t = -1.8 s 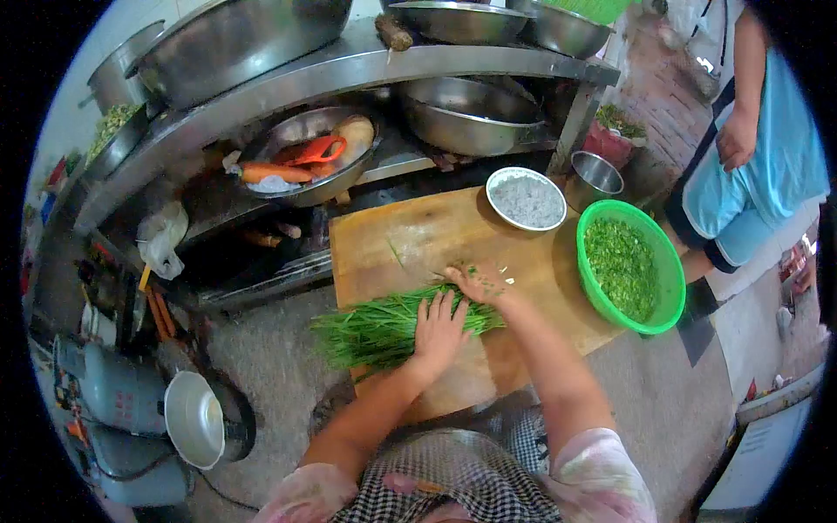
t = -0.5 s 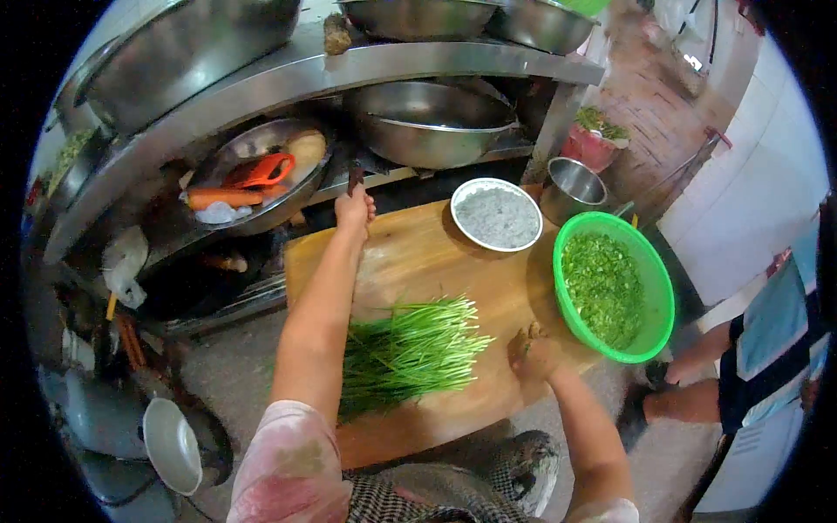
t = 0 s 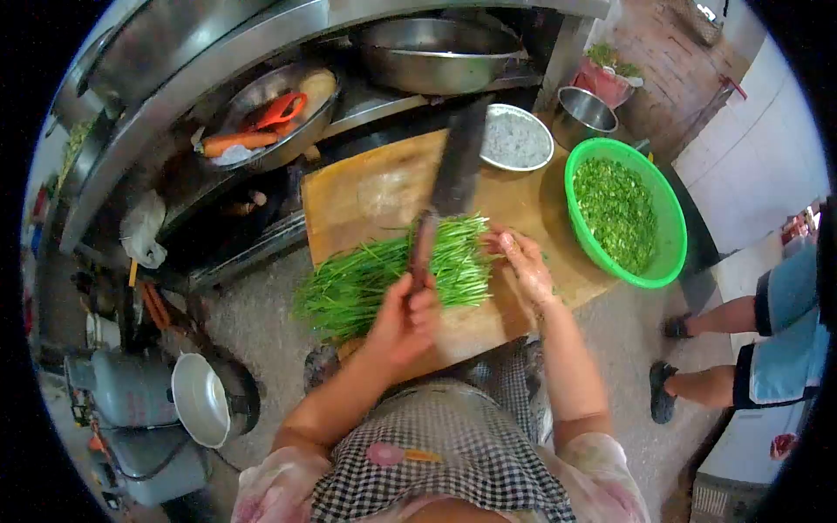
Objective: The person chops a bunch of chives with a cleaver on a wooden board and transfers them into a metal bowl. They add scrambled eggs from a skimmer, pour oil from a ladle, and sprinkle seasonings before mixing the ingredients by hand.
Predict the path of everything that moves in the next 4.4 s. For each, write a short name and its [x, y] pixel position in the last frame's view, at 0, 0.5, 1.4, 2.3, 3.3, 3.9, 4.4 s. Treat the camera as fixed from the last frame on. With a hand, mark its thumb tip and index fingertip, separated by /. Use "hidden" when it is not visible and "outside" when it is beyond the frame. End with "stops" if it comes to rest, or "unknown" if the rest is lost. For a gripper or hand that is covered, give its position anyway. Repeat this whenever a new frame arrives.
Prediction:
bunch of green chives: [390, 277] [398, 281] [372, 272] [358, 281] [406, 263] [405, 271] [400, 271]
cleaver with wooden handle: [454, 177] [564, 246] [489, 222] [441, 212] [507, 277] [494, 235] [504, 237]
left hand: [406, 275]/[427, 283] [467, 313]/[480, 254] [449, 271]/[436, 213] [442, 274]/[433, 229] [471, 241]/[455, 192] [487, 278]/[470, 220] [484, 267]/[469, 224]
right hand: [501, 237]/[492, 228] [569, 283]/[569, 272] [503, 260]/[510, 250] [460, 246]/[462, 238] [515, 306]/[516, 299] [503, 272]/[509, 263] [527, 281]/[532, 265]

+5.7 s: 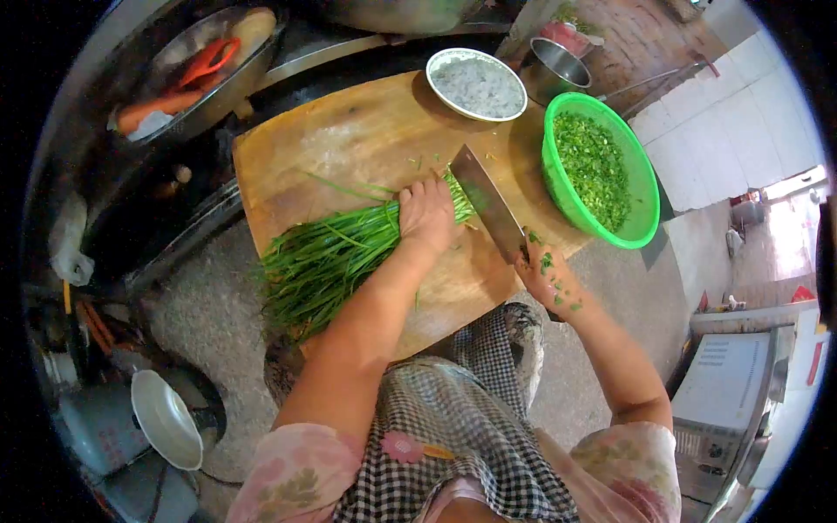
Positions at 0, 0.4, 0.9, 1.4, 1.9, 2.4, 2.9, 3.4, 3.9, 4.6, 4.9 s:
bunch of green chives: [360, 248] [358, 250] [356, 251] [353, 252] [353, 253] [348, 255] stops
cleaver with wooden handle: [492, 211] [467, 180] [479, 207] [485, 209] [452, 182] [458, 204] [475, 224] [456, 188] [429, 187] [421, 183] [452, 216]
left hand: [458, 225]/[439, 187] [457, 231]/[437, 184] [454, 231]/[432, 184] [453, 240]/[428, 187] [449, 241]/[426, 191] [447, 239]/[421, 193] [444, 241]/[415, 193] [439, 249]/[409, 186] [436, 242]/[412, 196] [433, 246]/[406, 197] [431, 249]/[401, 202]
right hand: [518, 255]/[523, 238] [491, 227]/[492, 217] [504, 247]/[501, 235] [513, 256]/[519, 246] [473, 234]/[475, 223] [483, 240]/[484, 237] [505, 263]/[509, 258] [476, 241]/[485, 232] [456, 235]/[457, 228] [454, 238]/[454, 230] [479, 268]/[487, 262]

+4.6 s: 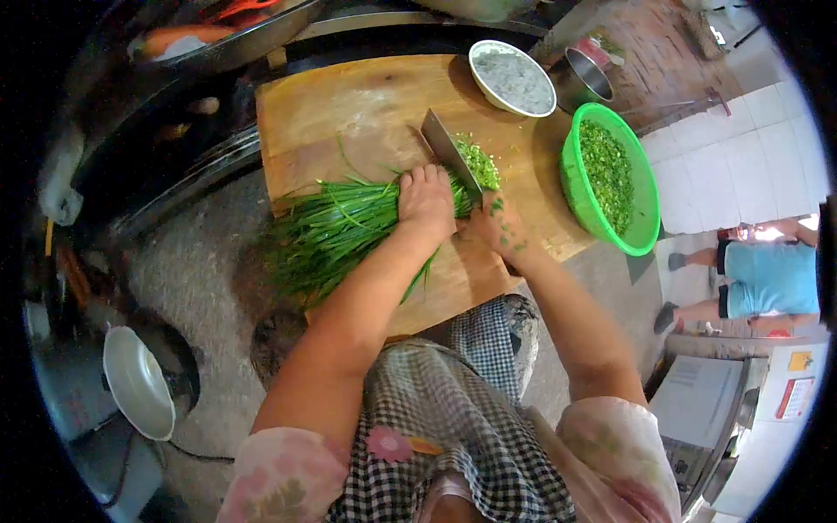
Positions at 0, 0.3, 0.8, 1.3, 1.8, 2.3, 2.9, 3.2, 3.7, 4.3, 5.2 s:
bunch of green chives: [362, 226] [363, 225] [364, 224] [360, 230] [358, 230] [356, 229] [353, 231] [350, 232] stops
cleaver with wooden handle: [454, 160] [491, 193] [463, 164] [468, 198] [485, 218] [465, 173] [441, 169] [475, 216] [434, 167] [426, 170] [436, 171]
left hand: [456, 223]/[437, 170] [455, 226]/[432, 174] [448, 225]/[428, 173] [446, 228]/[425, 177] [443, 228]/[417, 179] [440, 237]/[416, 183] [435, 238]/[411, 179] [434, 234]/[404, 182] [429, 236]/[406, 181] [427, 238]/[401, 179] [418, 229]/[394, 189]
right hand: [478, 218]/[479, 210] [511, 246]/[517, 243] [486, 224]/[486, 212] [487, 238]/[493, 229] [512, 278]/[508, 264] [482, 230]/[485, 222] [466, 229]/[465, 218] [503, 281]/[498, 263] [456, 214]/[464, 217] [458, 233]/[459, 218] [459, 209]/[466, 201]

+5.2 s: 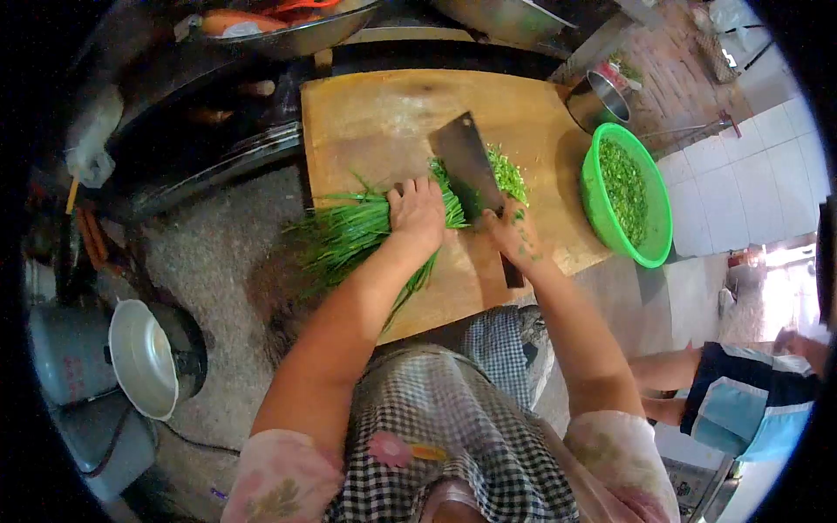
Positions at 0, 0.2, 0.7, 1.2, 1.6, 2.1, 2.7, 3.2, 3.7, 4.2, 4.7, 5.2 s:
bunch of green chives: [379, 228] [387, 225] [387, 226] [386, 224] [384, 228] [382, 229] [381, 233] [382, 234] [382, 236] [378, 244] [403, 231] [405, 235]
cleaver with wooden handle: [469, 174] [506, 174] [479, 194] [483, 203] [457, 172] [468, 198] [468, 209] [470, 202] [455, 187] [428, 183] [495, 184] [467, 195]
left hand: [449, 227]/[429, 187] [461, 221]/[441, 182] [458, 225]/[438, 181] [455, 231]/[431, 183] [448, 234]/[427, 181] [446, 233]/[426, 188] [442, 236]/[418, 180] [440, 239]/[413, 184] [435, 244]/[409, 181] [434, 248]/[407, 190] [447, 225]/[421, 170] [441, 207]/[439, 187]
right hand: [489, 210]/[495, 204] [522, 225]/[534, 196] [496, 222]/[499, 214] [508, 239]/[514, 233] [461, 223]/[478, 195] [483, 247]/[493, 212] [499, 247]/[498, 221] [498, 249]/[501, 231] [471, 232]/[480, 209] [446, 249]/[457, 217] [522, 228]/[527, 200] [498, 242]/[497, 218]

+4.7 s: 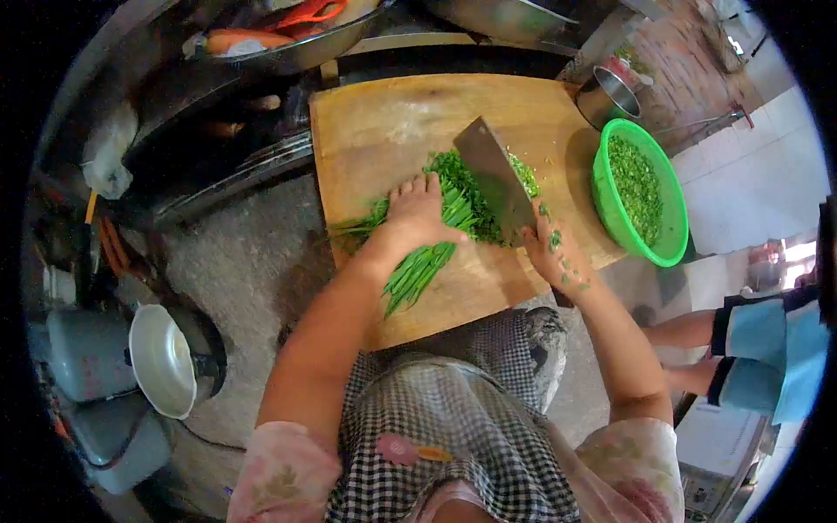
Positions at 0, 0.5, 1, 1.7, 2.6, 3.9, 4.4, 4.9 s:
bunch of green chives: [411, 235] [413, 239] [412, 245] [415, 247] [415, 243] [418, 263] [418, 271] [420, 270]
cleaver with wooden handle: [498, 186] [472, 197] [470, 201] [461, 195] [466, 190] [459, 209] [444, 225] [479, 172]
left hand: [454, 228]/[427, 175] [448, 211]/[444, 191] [445, 208]/[442, 192] [435, 214]/[434, 200] [434, 256]/[425, 242] [431, 236]/[428, 226] [424, 238]/[423, 229] [405, 249]/[402, 224]
right hand: [526, 229]/[531, 200] [504, 244]/[502, 220] [496, 245]/[498, 219] [485, 237]/[492, 213] [491, 231]/[495, 213] [494, 255]/[496, 229] [484, 263]/[482, 236] [520, 216]/[511, 186]

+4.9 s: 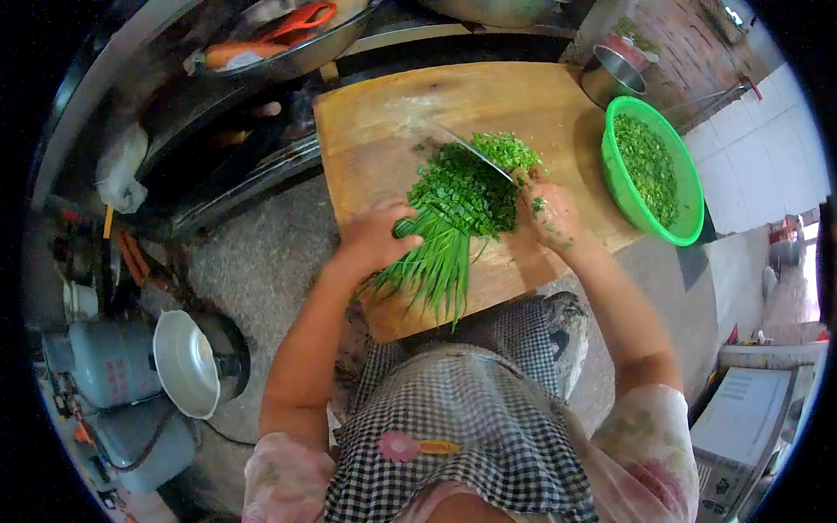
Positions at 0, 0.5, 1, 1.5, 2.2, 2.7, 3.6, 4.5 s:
bunch of green chives: [429, 259] [424, 255] [402, 247] [404, 241] [401, 241] [402, 240] [393, 250] [407, 237]
cleaver with wooden handle: [481, 158] [493, 167] [491, 165] [495, 151] [419, 187] [427, 198] [401, 213] [437, 197]
left hand: [413, 239]/[410, 215] [430, 229]/[413, 221] [432, 245]/[425, 236] [443, 231]/[435, 223] [436, 229]/[433, 221] [426, 236]/[425, 226] [413, 246]/[414, 237] [434, 244]/[427, 230]
right hand: [526, 199]/[515, 170] [470, 237]/[462, 249] [496, 227]/[502, 196] [534, 208]/[536, 192] [453, 236]/[460, 211] [470, 251]/[472, 217] [448, 269]/[448, 234] [479, 245]/[478, 218]

